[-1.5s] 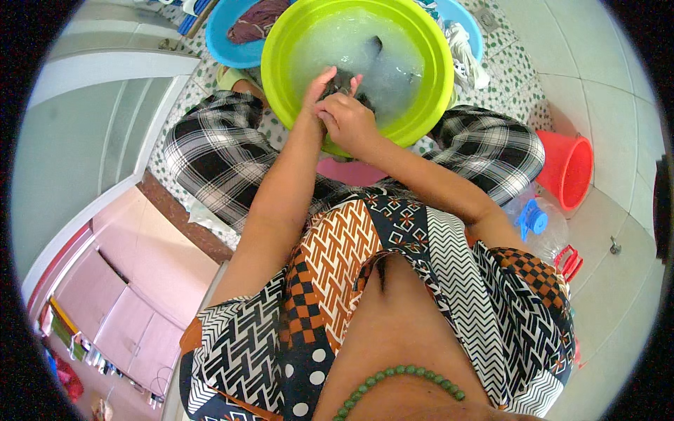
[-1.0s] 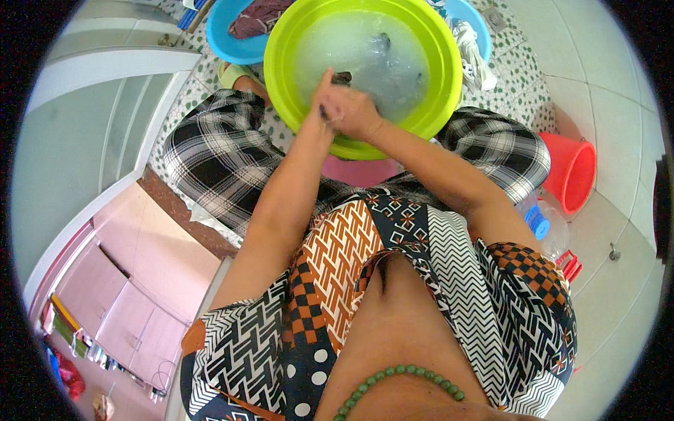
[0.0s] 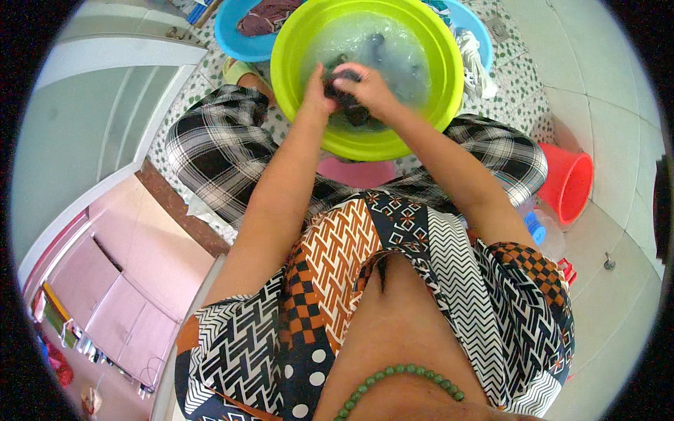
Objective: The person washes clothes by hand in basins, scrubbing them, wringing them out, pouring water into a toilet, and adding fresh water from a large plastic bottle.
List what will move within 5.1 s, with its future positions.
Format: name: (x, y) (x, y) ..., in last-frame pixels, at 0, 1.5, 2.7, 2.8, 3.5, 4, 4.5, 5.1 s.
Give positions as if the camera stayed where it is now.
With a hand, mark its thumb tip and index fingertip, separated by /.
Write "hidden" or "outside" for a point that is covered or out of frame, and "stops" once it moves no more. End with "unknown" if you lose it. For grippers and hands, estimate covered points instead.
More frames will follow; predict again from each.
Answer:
dark gray garment with red markings: (349, 93) (347, 87) (384, 49) (386, 48) (362, 113) (362, 54) (367, 74) (347, 78)
left hand: (323, 62)/(339, 64) (317, 58)/(341, 61) (335, 62)/(343, 40) (317, 57)/(320, 45) (353, 79)/(353, 70) (330, 31)/(337, 26) (336, 62)/(356, 60) (316, 48)/(328, 50)
right hand: (338, 83)/(336, 75) (334, 91)/(332, 82) (408, 22)/(417, 3) (422, 20)/(423, 7) (365, 87)/(364, 70) (372, 42)/(376, 32) (326, 88)/(331, 80) (358, 60)/(352, 55)

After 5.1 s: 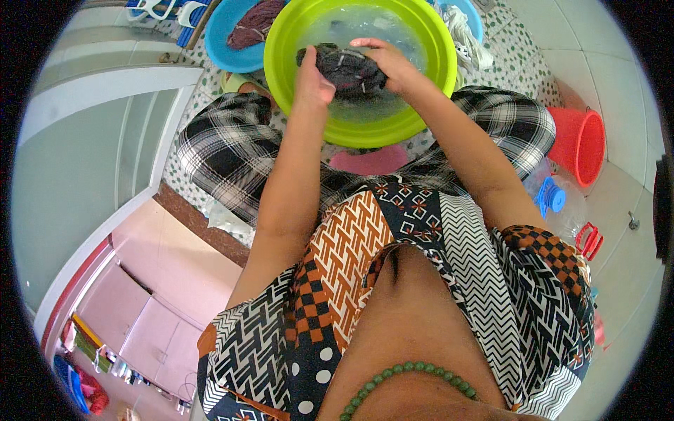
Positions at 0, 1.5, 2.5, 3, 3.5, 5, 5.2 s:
dark gray garment with red markings: (349, 72) (350, 93) (345, 83) (349, 83) (352, 91) (362, 79) (351, 91)
left hand: (312, 47)/(326, 48) (320, 73)/(331, 76) (333, 67)/(341, 65) (320, 65)/(353, 67) (332, 81)/(347, 79) (329, 80)/(339, 78) (331, 68)/(344, 68)
right hand: (355, 52)/(348, 48) (356, 85)/(356, 76) (347, 59)/(352, 58) (347, 81)/(347, 70) (320, 128)/(324, 119) (324, 96)/(334, 90) (352, 63)/(361, 68)

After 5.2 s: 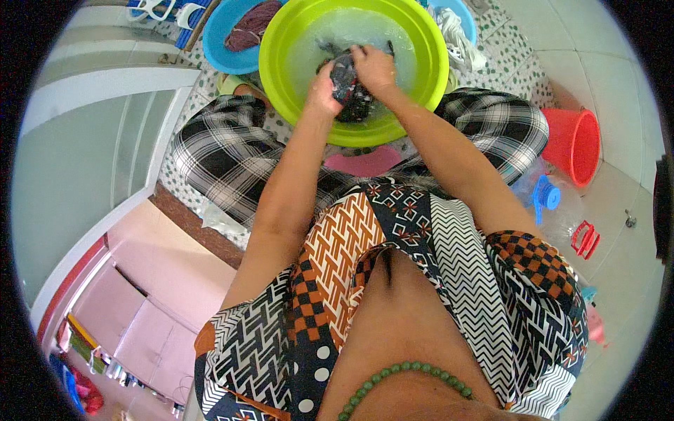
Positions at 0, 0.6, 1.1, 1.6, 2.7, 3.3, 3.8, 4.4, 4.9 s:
dark gray garment with red markings: (348, 84) (350, 81) (347, 80) (356, 66) (359, 42) (324, 5) (326, 11) outside (321, 25)
left hand: (327, 62)/(341, 61) (318, 64)/(338, 68) (323, 71)/(337, 71) (337, 73)/(314, 62) (312, 65)/(307, 47) (331, 38)/outside (336, 29)/(326, 6) (319, 5)/outside (317, 17)/(312, 0)
right hand: (348, 56)/(358, 61) (334, 81)/(330, 74) (311, 113)/(312, 103) (375, 60)/(384, 53) (353, 20)/(359, 15) outside outside outside (353, 40)/(348, 44)

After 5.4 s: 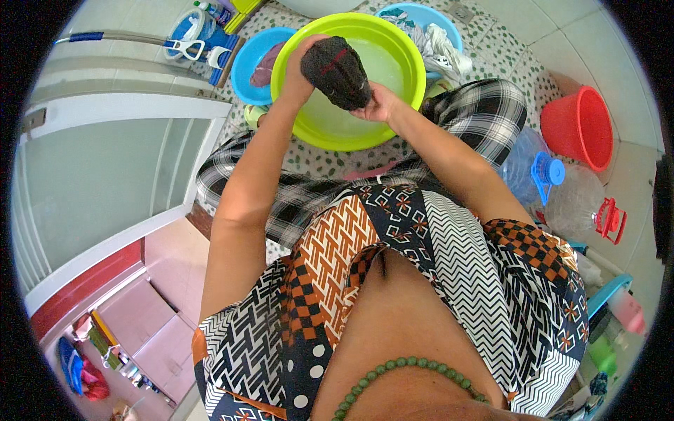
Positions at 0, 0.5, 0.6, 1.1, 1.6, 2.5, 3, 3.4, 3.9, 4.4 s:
dark gray garment with red markings: (336, 72) (342, 89) (341, 90) (343, 109) (323, 103) (333, 87) (332, 101) (340, 97) (357, 124) (352, 129)
left hand: (329, 56)/(329, 41) (319, 57)/(325, 53) (324, 63)/(330, 60) (331, 110)/(334, 112) (304, 81)/(316, 72) (300, 80)/(322, 89) (325, 72)/(330, 75) (350, 89)/(349, 95) (329, 87)/(348, 105) (322, 95)/(337, 92)
right hand: (361, 79)/(349, 87) (379, 93)/(357, 108) (364, 97)/(344, 112) (349, 109)/(333, 113) (337, 109)/(311, 110) (338, 90)/(337, 101) (338, 113)/(339, 123) (334, 127)/(340, 130) (351, 89)/(334, 103) (348, 102)/(329, 107)

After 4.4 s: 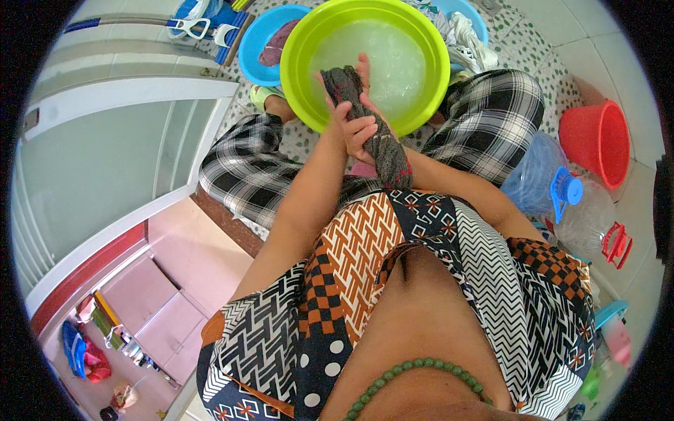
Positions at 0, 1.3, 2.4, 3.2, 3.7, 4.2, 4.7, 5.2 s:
dark gray garment with red markings: (364, 121) (373, 112) (373, 133) (365, 115) (370, 141) (384, 137) (392, 130) (376, 149)
left hand: (334, 82)/(349, 80) (325, 57)/(340, 56) (366, 91)/(355, 106) (302, 57)/(324, 43) (355, 67)/(350, 66) (315, 40)/(335, 49) (304, 46)/(319, 33) (355, 59)/(360, 57)
right hand: (364, 94)/(344, 99) (371, 88)/(356, 100) (364, 78)/(349, 99) (363, 81)/(325, 90) (340, 112)/(354, 114) (353, 89)/(349, 95) (367, 76)/(361, 103) (350, 106)/(354, 114)

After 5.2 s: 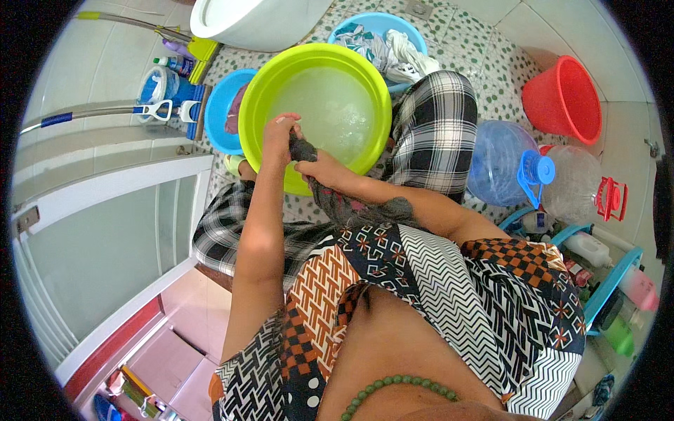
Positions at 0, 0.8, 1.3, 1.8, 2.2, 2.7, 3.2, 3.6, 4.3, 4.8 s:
dark gray garment with red markings: (333, 200) (349, 157) (321, 135) (271, 170) (279, 177) (279, 175) (273, 169) (272, 163) (278, 156) (282, 152)
lime green plastic basin: (315, 119) (315, 119) (315, 119) (315, 119) (328, 108) (318, 115) (304, 111) (299, 106) (307, 103) (312, 96)
left hand: (293, 122)/(297, 118) (313, 149)/(300, 134) (318, 157)/(293, 131) (259, 169)/(263, 155) (264, 176)/(268, 166) (265, 174)/(268, 162) (257, 173)/(260, 160) (257, 169)/(259, 154) (262, 164)/(267, 146) (268, 161)/(274, 140)
right hand: (298, 168)/(305, 173) (318, 109)/(322, 117) (330, 83)/(336, 75) (335, 86)/(338, 77) (380, 69)/(387, 67) (388, 64)/(389, 57) (369, 38)/(368, 32) (362, 24)/(361, 21) (363, 15)/(363, 15) (349, 1)/(354, 2)

